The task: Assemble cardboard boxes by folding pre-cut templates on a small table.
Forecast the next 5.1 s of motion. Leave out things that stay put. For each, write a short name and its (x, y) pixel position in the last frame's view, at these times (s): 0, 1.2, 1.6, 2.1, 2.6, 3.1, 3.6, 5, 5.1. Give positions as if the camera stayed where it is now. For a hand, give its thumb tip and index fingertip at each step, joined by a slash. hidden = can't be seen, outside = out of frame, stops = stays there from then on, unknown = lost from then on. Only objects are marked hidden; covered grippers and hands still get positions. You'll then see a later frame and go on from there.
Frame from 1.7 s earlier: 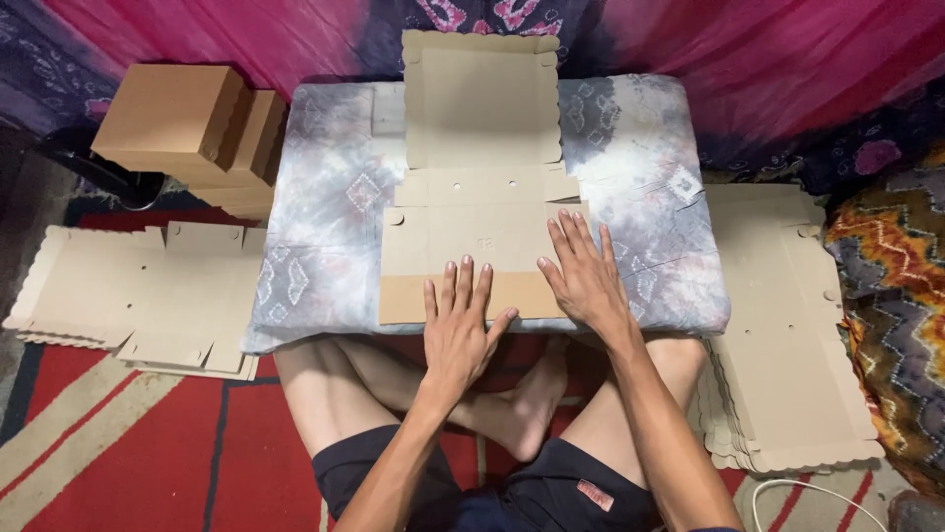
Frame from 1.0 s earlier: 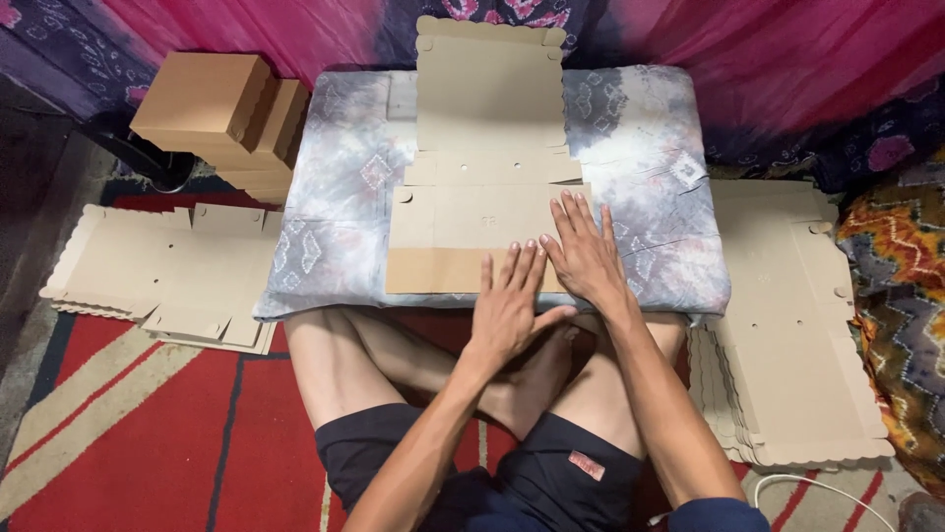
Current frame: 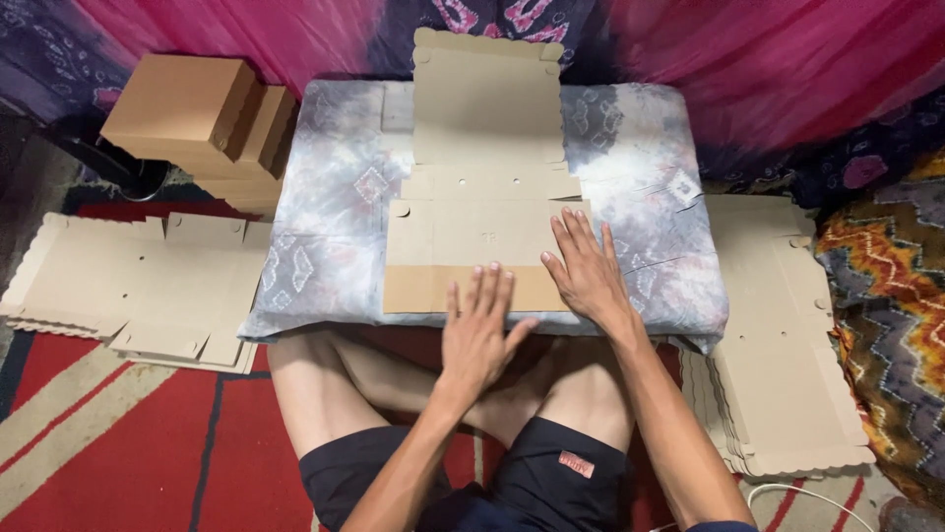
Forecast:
left hand: (540, 321)/(511, 272) (529, 332)/(501, 275) (580, 345)/(551, 279) (550, 351)/(520, 286) (490, 326)/(456, 275) (546, 342)/(535, 280) (510, 315)/(474, 256) (497, 321)/(460, 265) (512, 334)/(466, 269)

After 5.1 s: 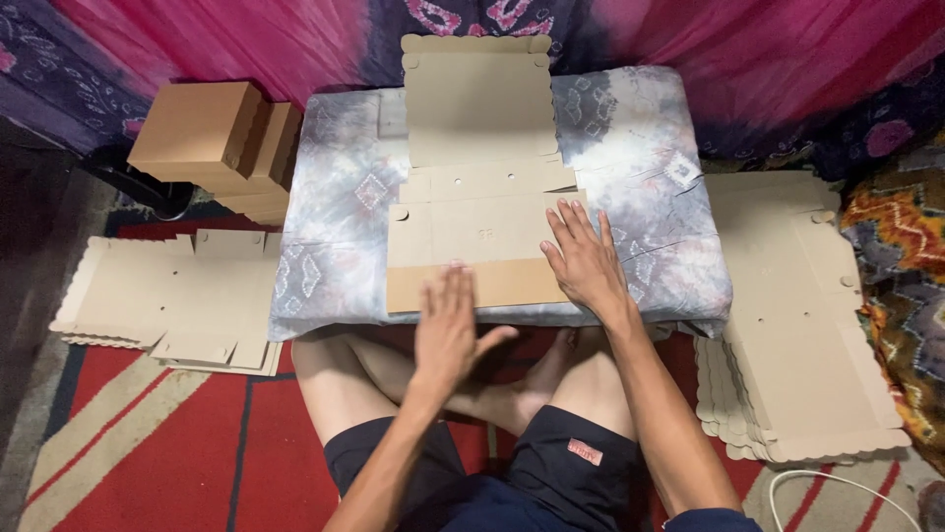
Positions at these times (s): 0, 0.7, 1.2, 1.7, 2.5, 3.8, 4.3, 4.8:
flat scalloped cardboard box template: (484, 180) (477, 179) (481, 182) (481, 181) (478, 182) (462, 181) stops
left hand: (518, 334)/(470, 272) (543, 353)/(509, 278) (539, 360)/(504, 284) (508, 350)/(466, 286) (582, 373)/(565, 289) (416, 268)/(407, 224) stops
right hand: (541, 245)/(548, 214) (540, 242)/(546, 213) (540, 245)/(547, 215) (541, 245)/(547, 215) (544, 243)/(547, 215) (503, 296)/(553, 261) (496, 295)/(547, 261) (489, 302)/(538, 266)

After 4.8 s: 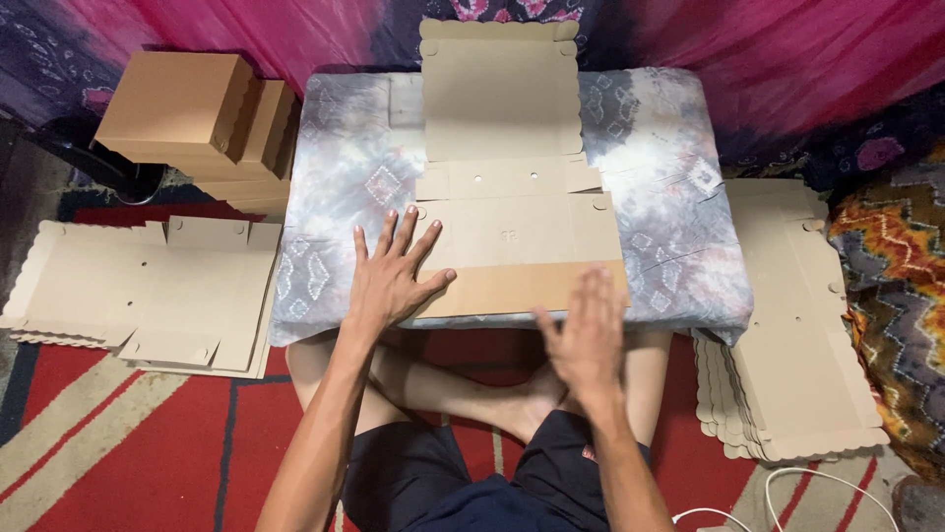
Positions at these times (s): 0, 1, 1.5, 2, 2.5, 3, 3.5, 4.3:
right hand: (532, 310)/(582, 273) (453, 335)/(498, 286) (396, 350)/(445, 289) (465, 313)/(519, 273) (515, 311)/(569, 278) (525, 320)/(565, 284) (437, 350)/(481, 300) (548, 310)/(595, 276)

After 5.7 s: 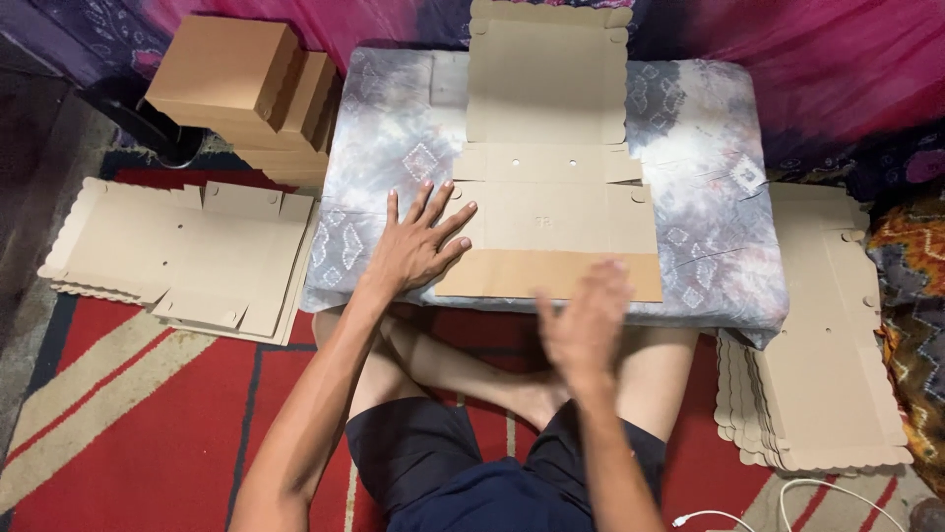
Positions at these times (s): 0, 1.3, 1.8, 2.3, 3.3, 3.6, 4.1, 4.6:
flat scalloped cardboard box template: (545, 166) (550, 167) (551, 167) (550, 169) (546, 179) (557, 202) (640, 186) (662, 209)
left hand: (470, 242)/(476, 208) (475, 244)/(479, 208) (476, 245)/(481, 208) (474, 245)/(479, 210) (560, 305)/(576, 308) (544, 327)/(555, 336) (489, 267)/(498, 282) (493, 287)/(497, 251)
right hand: (536, 293)/(596, 263) (544, 289)/(601, 262) (591, 285)/(637, 260) (481, 311)/(515, 272) (643, 215)/(663, 204) (609, 216)/(633, 204) (682, 242)/(713, 227) (652, 288)/(656, 297)

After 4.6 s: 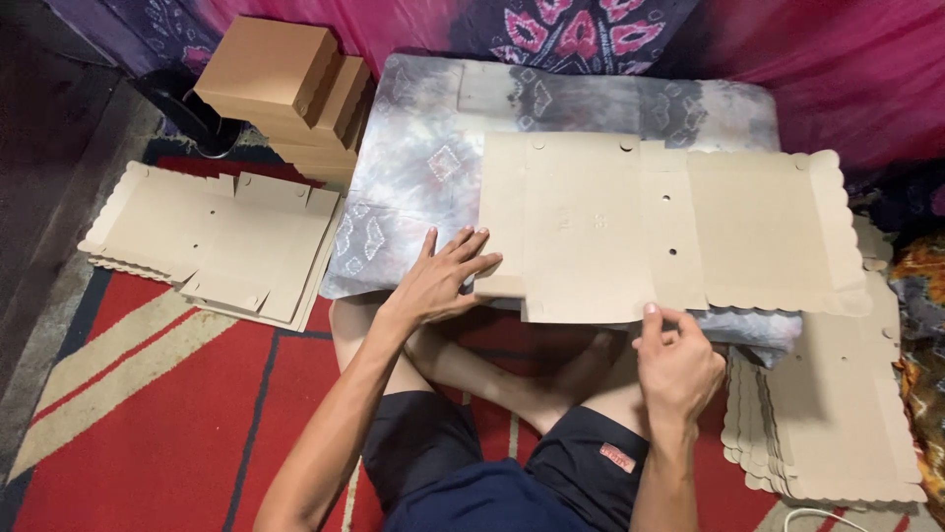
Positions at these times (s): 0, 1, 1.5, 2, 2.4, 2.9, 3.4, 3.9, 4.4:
left hand: (491, 293)/(499, 258) (528, 308)/(513, 265) (543, 317)/(501, 263) (567, 318)/(525, 268) (508, 285)/(498, 255) (510, 257)/(507, 235) (514, 264)/(520, 230) stops
right hand: (650, 304)/(655, 314) (535, 257)/(516, 239) (532, 258)/(513, 241) (533, 261)/(513, 244) (536, 263)/(517, 246) (527, 298)/(530, 264) (485, 312)/(528, 279) (468, 319)/(514, 281) (454, 337)/(496, 287)

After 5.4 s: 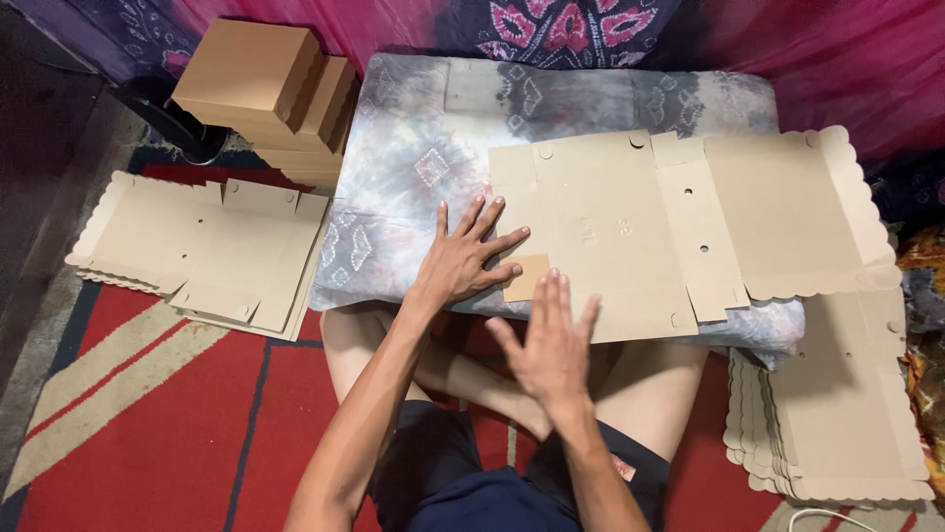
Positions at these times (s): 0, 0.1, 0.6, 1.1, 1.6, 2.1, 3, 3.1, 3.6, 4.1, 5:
flat scalloped cardboard box template: (690, 222) (692, 220) (689, 221) (692, 220) (694, 221) (699, 223) (712, 234) stops
left hand: (521, 269)/(527, 233) (522, 268)/(529, 231) (523, 269)/(528, 232) (524, 267)/(529, 231) (526, 267)/(531, 231) (525, 265)/(535, 232) (610, 344)/(563, 272) (610, 349)/(566, 272) (587, 345)/(535, 275) (606, 338)/(544, 275) (625, 340)/(574, 275)
right hand: (488, 322)/(538, 280) (454, 343)/(499, 291) (506, 317)/(549, 279) (466, 339)/(505, 292) (463, 339)/(507, 293) (543, 283)/(542, 260) (548, 247)/(565, 201) stops

